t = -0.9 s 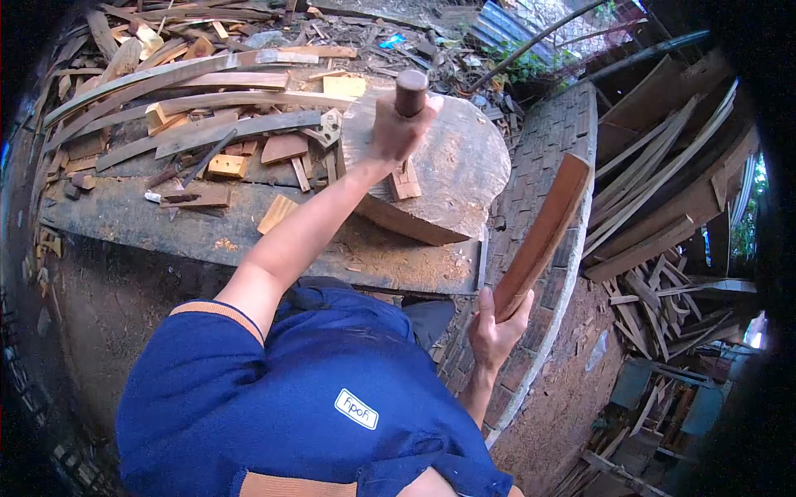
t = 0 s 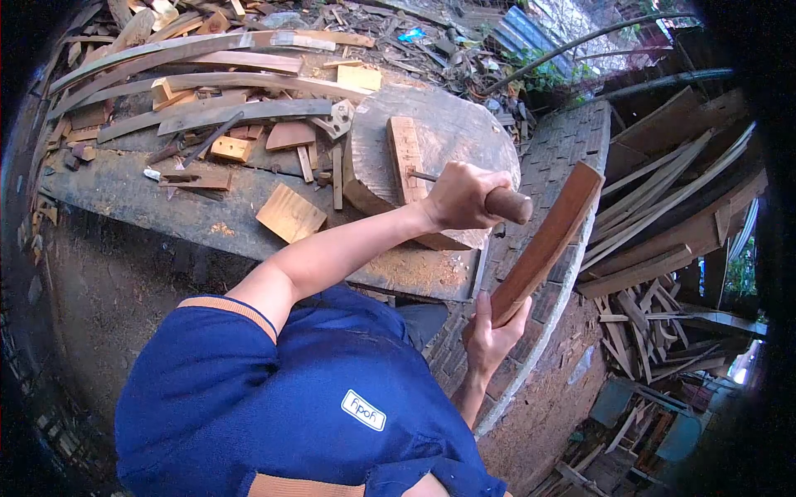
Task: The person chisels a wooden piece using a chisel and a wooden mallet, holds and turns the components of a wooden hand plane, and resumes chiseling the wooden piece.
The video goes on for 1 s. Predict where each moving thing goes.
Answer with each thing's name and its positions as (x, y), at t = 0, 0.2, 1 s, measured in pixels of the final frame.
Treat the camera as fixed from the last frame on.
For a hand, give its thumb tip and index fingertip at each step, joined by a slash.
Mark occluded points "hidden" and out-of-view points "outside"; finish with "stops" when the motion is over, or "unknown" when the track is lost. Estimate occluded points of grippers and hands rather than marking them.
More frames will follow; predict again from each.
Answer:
chisel with round wooden handle: (479, 196) (479, 192) (477, 174)
long flat wooden mallet: (550, 241) (546, 240) (532, 210)
left hand: (501, 213)/(500, 195) (502, 209)/(500, 186) (510, 189)/(505, 173)
right hand: (485, 293)/(504, 292) (480, 293)/(501, 290) (493, 282)/(518, 269)

